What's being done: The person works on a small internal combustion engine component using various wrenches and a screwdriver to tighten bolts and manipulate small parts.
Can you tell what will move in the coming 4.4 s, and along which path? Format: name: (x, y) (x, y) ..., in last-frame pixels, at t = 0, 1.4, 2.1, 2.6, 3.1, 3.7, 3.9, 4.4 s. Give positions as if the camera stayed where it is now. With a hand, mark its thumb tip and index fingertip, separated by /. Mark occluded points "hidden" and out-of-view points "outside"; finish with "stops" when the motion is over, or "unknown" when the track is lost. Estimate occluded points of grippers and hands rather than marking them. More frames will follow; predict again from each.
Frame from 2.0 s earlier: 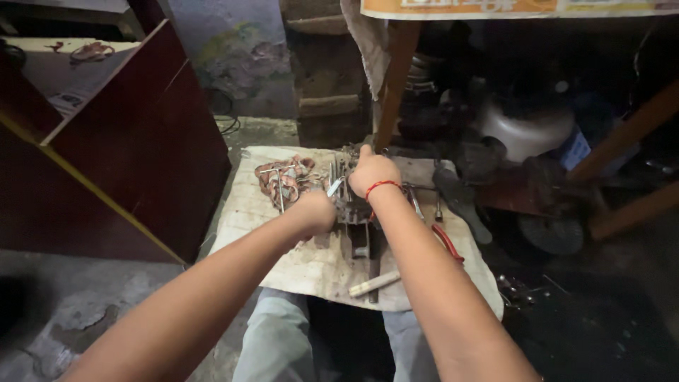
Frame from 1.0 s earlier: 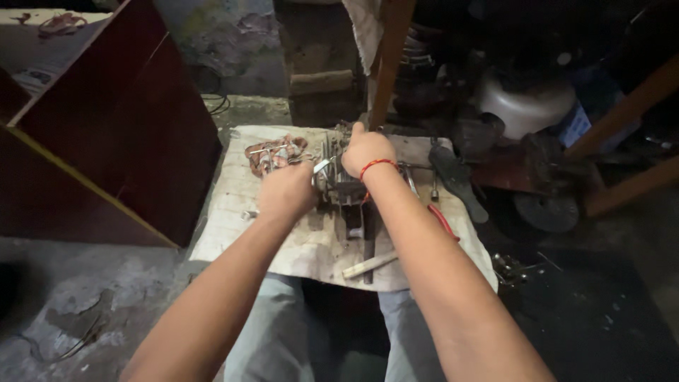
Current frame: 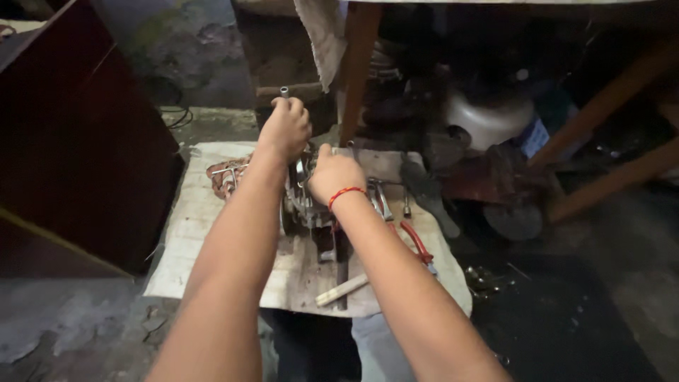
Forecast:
long silver offset ring wrench: (292, 129) (266, 90) (239, 181) (262, 186) (271, 191) (236, 145) (262, 120) (317, 115)
left hand: (302, 136)/(297, 125) (268, 82)/(260, 85) (247, 192)/(242, 192) (273, 185)/(257, 169) (274, 192)/(265, 189) (219, 140)/(206, 132) (250, 104)/(244, 100) (326, 116)/(316, 96)

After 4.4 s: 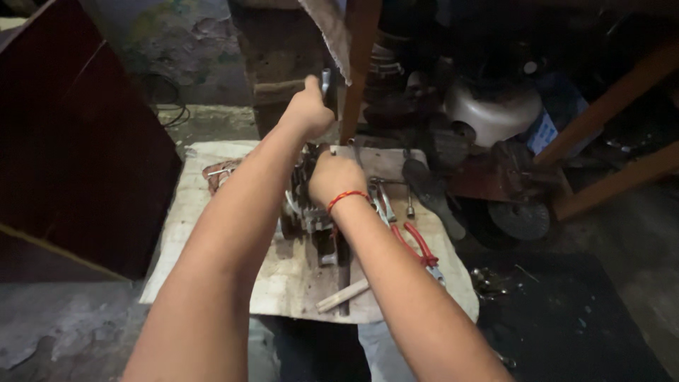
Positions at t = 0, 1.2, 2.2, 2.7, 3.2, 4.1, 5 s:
long silver offset ring wrench: (317, 112) (272, 149) (293, 149) (293, 151) (277, 139) (282, 164) (282, 166)
left hand: (327, 114)/(315, 92) (291, 161)/(283, 153) (299, 159)/(292, 152) (296, 163)/(289, 155) (290, 134)/(281, 135) (280, 147)/(282, 151) (281, 147)/(284, 152)
right hand: (323, 172)/(327, 161) (319, 170)/(324, 156) (322, 173)/(326, 158) (320, 169)/(327, 156) (324, 171)/(328, 156) (309, 174)/(295, 154) (312, 171)/(304, 155)

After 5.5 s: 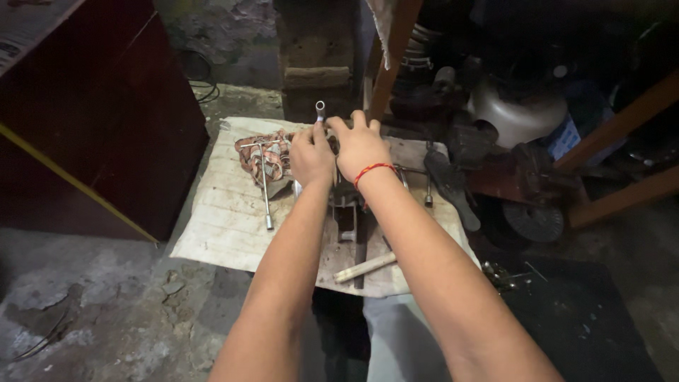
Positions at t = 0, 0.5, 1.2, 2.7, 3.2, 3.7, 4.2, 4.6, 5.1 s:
right hand: (343, 150)/(331, 126) (344, 145)/(332, 130) (347, 148)/(339, 131) (338, 127)/(335, 126) (333, 120)/(331, 123) stops

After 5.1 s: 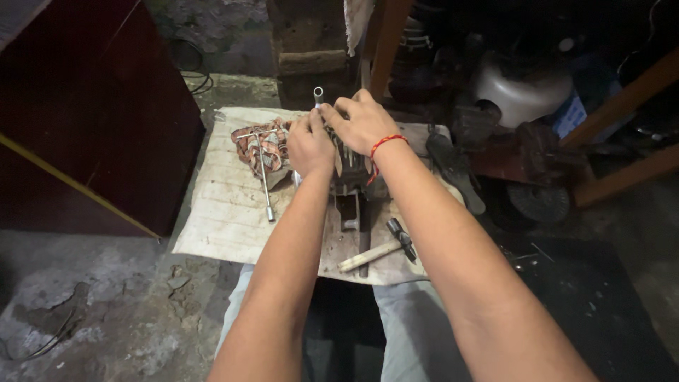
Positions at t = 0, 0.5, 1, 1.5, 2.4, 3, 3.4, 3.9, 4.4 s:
long silver offset ring wrench: (316, 125) (316, 125) (316, 124) (316, 124) (315, 124) (316, 122) (315, 124) (314, 57) (308, 55)
left hand: (315, 109)/(318, 116) (315, 108)/(317, 114) (314, 109)/(317, 114) (315, 110)/(317, 115) (315, 108)/(317, 114) (316, 108)/(319, 113) (315, 111)/(313, 114) (321, 41)/(321, 46) (300, 18)/(311, 35)
right hand: (327, 110)/(336, 114) (327, 111)/(335, 117) (322, 109)/(334, 111) (321, 113)/(336, 116) (328, 108)/(327, 106) (331, 114)/(331, 111) (343, 118)/(355, 104) (345, 122)/(353, 116) (346, 125)/(354, 116)

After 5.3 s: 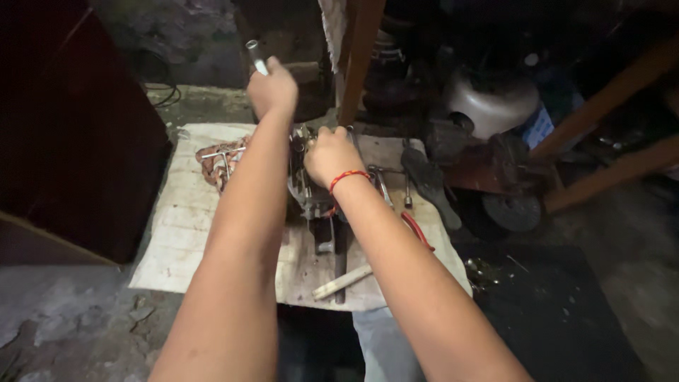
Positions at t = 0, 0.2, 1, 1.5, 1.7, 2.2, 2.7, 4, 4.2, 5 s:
long silver offset ring wrench: (274, 92) (308, 87) (350, 121) (357, 132) (356, 124) (353, 126) (353, 125) (351, 166) (349, 178) (345, 176)
left hand: (272, 59)/(274, 79) (321, 58)/(320, 76) (382, 116)/(372, 115) (391, 122)/(377, 114) (316, 107)/(312, 113) (296, 145)/(312, 129) (295, 146)/(310, 128) (288, 140)/(308, 130) (279, 133)/(307, 131) (280, 127)/(306, 127)
right hand: (312, 148)/(323, 141) (310, 149)/(324, 143) (306, 161)/(309, 139) (317, 151)/(324, 122) (296, 161)/(321, 145) (303, 164)/(318, 144) (302, 159)/(329, 146) (372, 172)/(375, 167) (362, 188)/(362, 174) (353, 181)/(360, 194)

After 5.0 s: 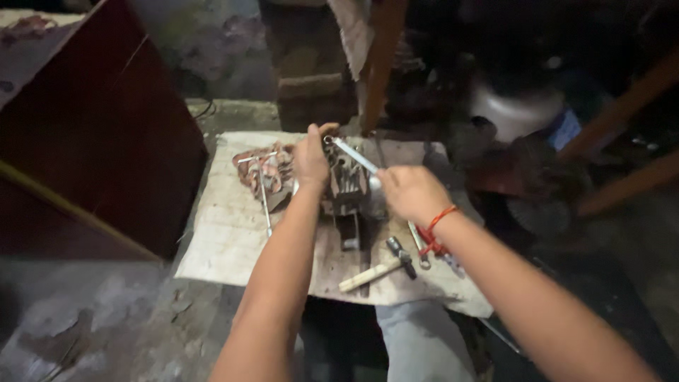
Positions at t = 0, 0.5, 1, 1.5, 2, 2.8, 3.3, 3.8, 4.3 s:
long silver offset ring wrench: (371, 168) (372, 124) (370, 109) (342, 101) (337, 95) (345, 100) (346, 102) (340, 99) (340, 101)
left hand: (312, 124)/(335, 126) (322, 146)/(335, 130) (322, 142)/(336, 129) (322, 145)/(332, 129) (329, 142)/(334, 129) (328, 144)/(332, 130) (328, 143)/(334, 130) (327, 140)/(332, 130) (324, 127)/(330, 130)
right hand: (379, 172)/(386, 185) (371, 123)/(397, 127) (377, 93)/(383, 89) (335, 101)/(333, 106) (331, 102)/(333, 94) (338, 109)/(334, 118) (340, 110)/(352, 97) (335, 105)/(334, 103) (335, 104)/(335, 113)

